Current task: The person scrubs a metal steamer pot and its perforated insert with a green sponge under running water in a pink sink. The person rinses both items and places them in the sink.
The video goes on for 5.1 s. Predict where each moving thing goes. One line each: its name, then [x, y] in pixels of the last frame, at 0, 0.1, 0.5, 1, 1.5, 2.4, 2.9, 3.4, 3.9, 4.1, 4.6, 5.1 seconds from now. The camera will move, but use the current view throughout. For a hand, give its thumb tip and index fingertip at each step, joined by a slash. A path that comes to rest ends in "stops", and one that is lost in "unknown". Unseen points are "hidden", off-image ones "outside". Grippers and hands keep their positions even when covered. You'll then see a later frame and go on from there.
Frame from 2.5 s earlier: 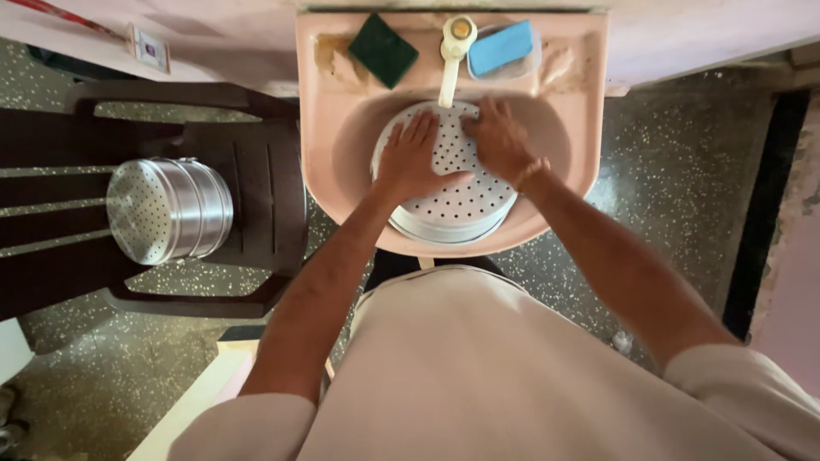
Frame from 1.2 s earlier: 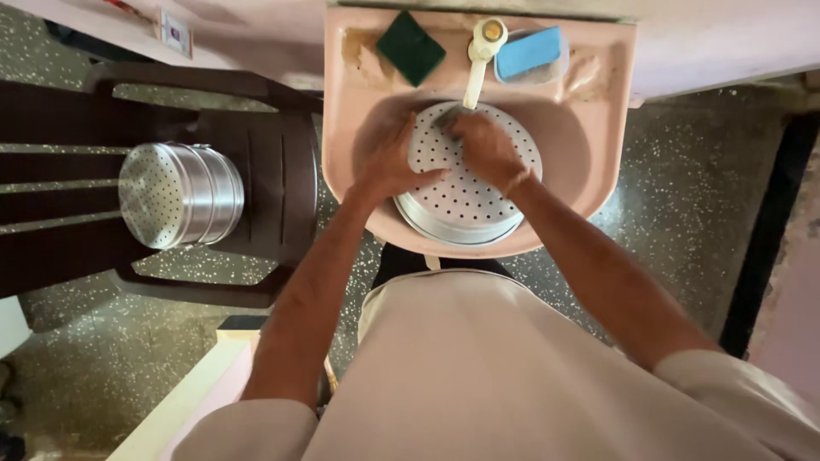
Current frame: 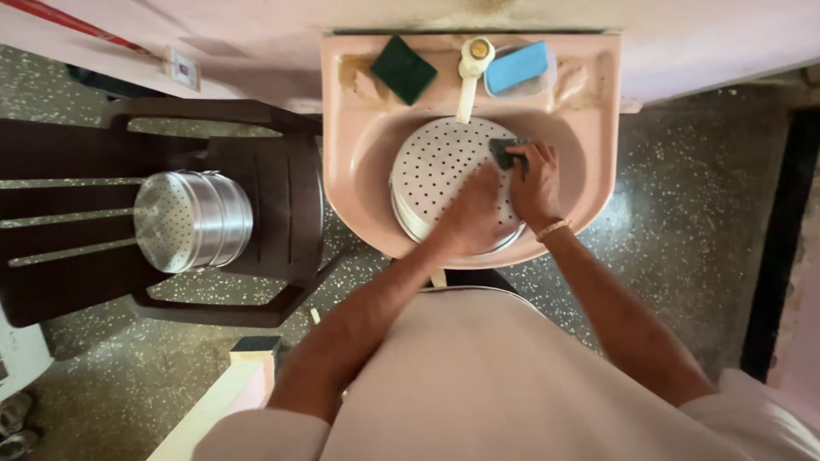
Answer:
small dark green scrub sponge: [505, 152] [506, 150] [503, 147] [469, 160] [487, 143] [488, 174] [491, 175] [497, 180] [510, 173] [511, 159] [478, 132] [450, 133]
left hand: [499, 211]/[478, 157] [504, 225]/[489, 169] [508, 226]/[501, 176] [485, 218]/[452, 153] [467, 239]/[441, 154] [470, 164]/[478, 168] [452, 149]/[452, 149] [451, 152]/[452, 153] [456, 86]/[458, 49] [469, 74]/[485, 30] [496, 37]/[472, 51] [440, 132]/[440, 118]
right hand: [519, 159]/[512, 149] [519, 159]/[513, 149] [514, 161]/[503, 145] [485, 179]/[469, 165] [493, 162]/[475, 160] [483, 181]/[486, 156] [480, 167]/[464, 169] [506, 148]/[496, 174] [490, 172]/[502, 166] [500, 166]/[493, 144] [473, 132]/[466, 119] [456, 132]/[444, 123]

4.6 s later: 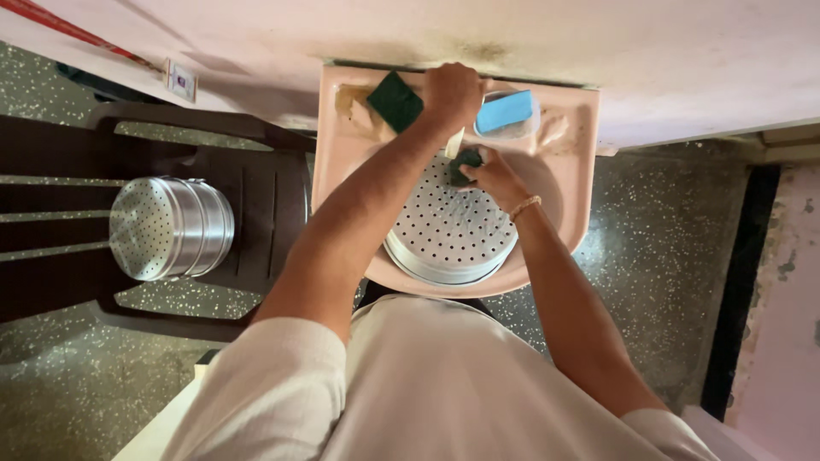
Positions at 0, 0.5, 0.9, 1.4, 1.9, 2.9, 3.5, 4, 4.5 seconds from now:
small dark green scrub sponge: [465, 166] [439, 165] [451, 161] [486, 179] [477, 174] [462, 166] [451, 154] stops
left hand: [488, 84]/[466, 93] [430, 163]/[432, 150] [430, 159]/[433, 152] [449, 148]/[463, 155] [453, 153]/[462, 159] [452, 164]/[461, 161] [441, 147]/[437, 143] [446, 151]/[438, 157] [439, 160]/[440, 152]
right hand: [461, 166]/[455, 153] [444, 164]/[434, 154] [441, 170]/[440, 157] [472, 184]/[467, 180] [466, 187]/[470, 213] [458, 175]/[455, 159] [459, 160]/[454, 150] [453, 168]/[448, 154] [459, 154]/[457, 147]

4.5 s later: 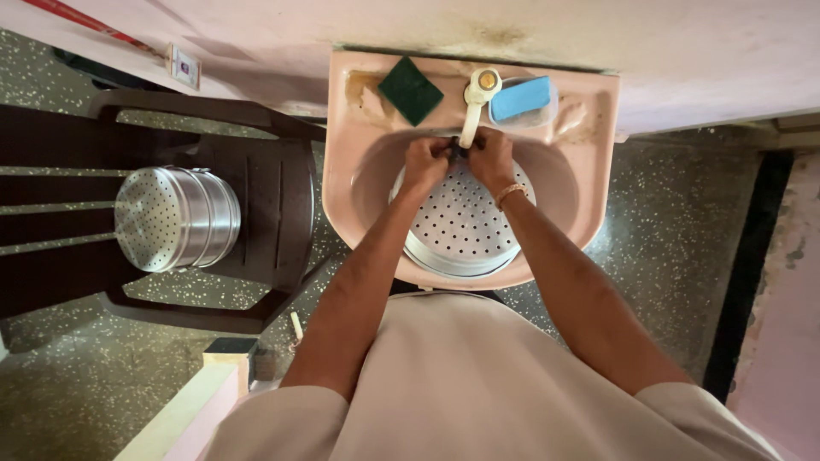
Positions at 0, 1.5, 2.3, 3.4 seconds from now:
small dark green scrub sponge: [460, 147] [484, 187] hidden [461, 158]
left hand: [446, 152]/[447, 143] [429, 156]/[442, 165] [429, 159]/[436, 164] [443, 146]/[440, 141]
right hand: [468, 146]/[465, 139] [474, 177]/[466, 179] [496, 176]/[502, 215] [458, 169]/[456, 153]

